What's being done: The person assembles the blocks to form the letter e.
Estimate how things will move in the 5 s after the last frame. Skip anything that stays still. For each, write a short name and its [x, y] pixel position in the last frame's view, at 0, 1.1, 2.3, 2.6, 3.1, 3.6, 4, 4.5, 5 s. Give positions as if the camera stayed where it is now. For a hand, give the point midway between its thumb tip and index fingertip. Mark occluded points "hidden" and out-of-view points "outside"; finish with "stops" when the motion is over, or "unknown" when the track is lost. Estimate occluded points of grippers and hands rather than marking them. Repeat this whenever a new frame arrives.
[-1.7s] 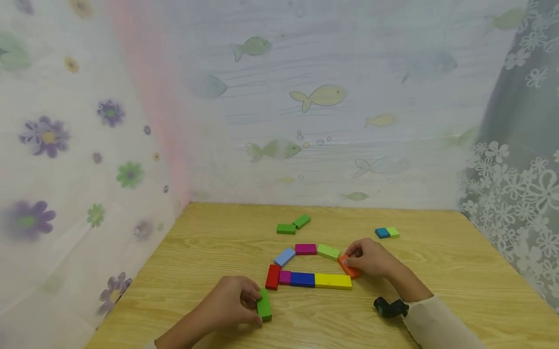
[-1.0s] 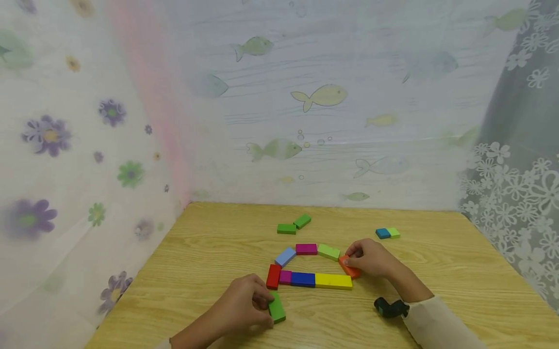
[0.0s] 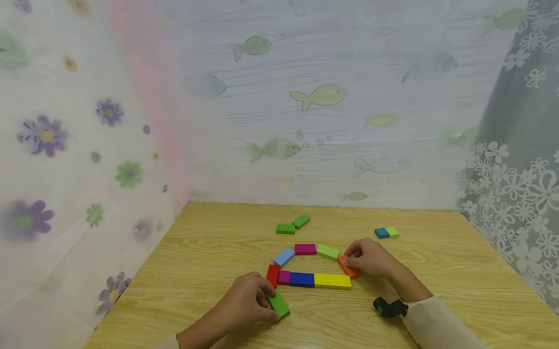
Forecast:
left hand: [274, 310] [274, 309] [265, 269] stops
right hand: [340, 260] [340, 260] [340, 261] [340, 260] [338, 248] [315, 232] [298, 229] [287, 229] [287, 231]

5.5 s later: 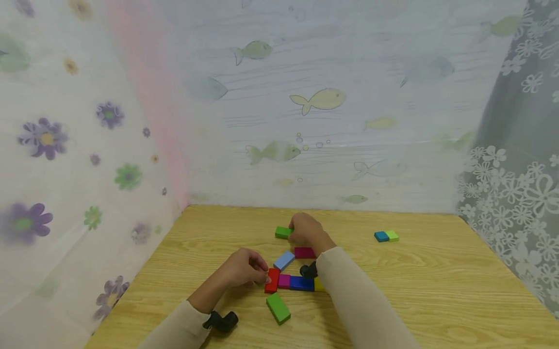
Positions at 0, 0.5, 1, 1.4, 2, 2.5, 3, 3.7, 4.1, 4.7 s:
green rectangular block: [284, 233] [286, 235] [294, 236] [303, 242] [309, 264] [313, 285] [311, 308] [306, 326] stops
right hand: [287, 235] [287, 235] [296, 238] [304, 246] [311, 267] [316, 287] [314, 312] [309, 328] [307, 328] [305, 329]

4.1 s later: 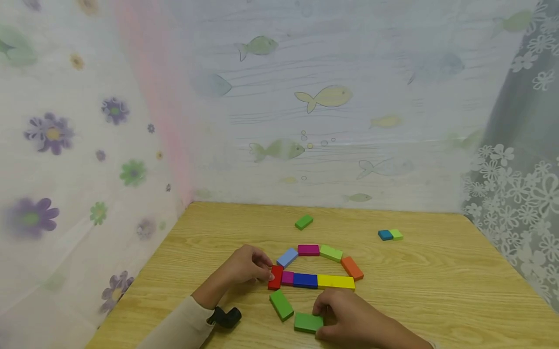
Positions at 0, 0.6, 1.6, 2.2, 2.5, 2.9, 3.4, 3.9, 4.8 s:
right hand: [311, 326] [308, 326] [308, 326] [307, 326] [307, 326] [305, 317] [302, 294] [295, 265] [297, 232]

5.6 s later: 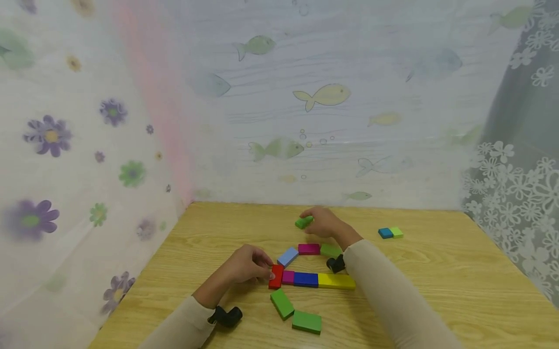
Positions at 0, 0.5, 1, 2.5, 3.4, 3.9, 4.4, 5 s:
green rectangular block: [304, 222] [304, 225] [304, 227] [301, 231] [304, 240] [311, 249] [320, 268] [327, 293]
right hand: [300, 224] [304, 222] [305, 224] [298, 230] [302, 242] [309, 252] [318, 269] [325, 293]

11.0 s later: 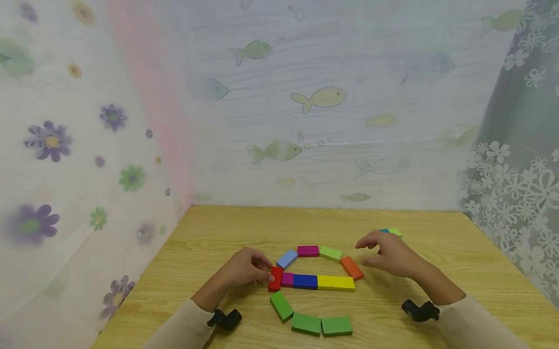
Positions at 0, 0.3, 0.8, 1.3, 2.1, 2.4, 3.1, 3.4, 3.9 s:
small teal square block: [384, 231] [384, 231] [384, 231] [384, 231] [382, 234] [381, 235] [380, 235] [381, 239] [378, 250]
right hand: [355, 254] [360, 242] [369, 231] [377, 232] [377, 235] [378, 238] [376, 238] [377, 241] [372, 249]

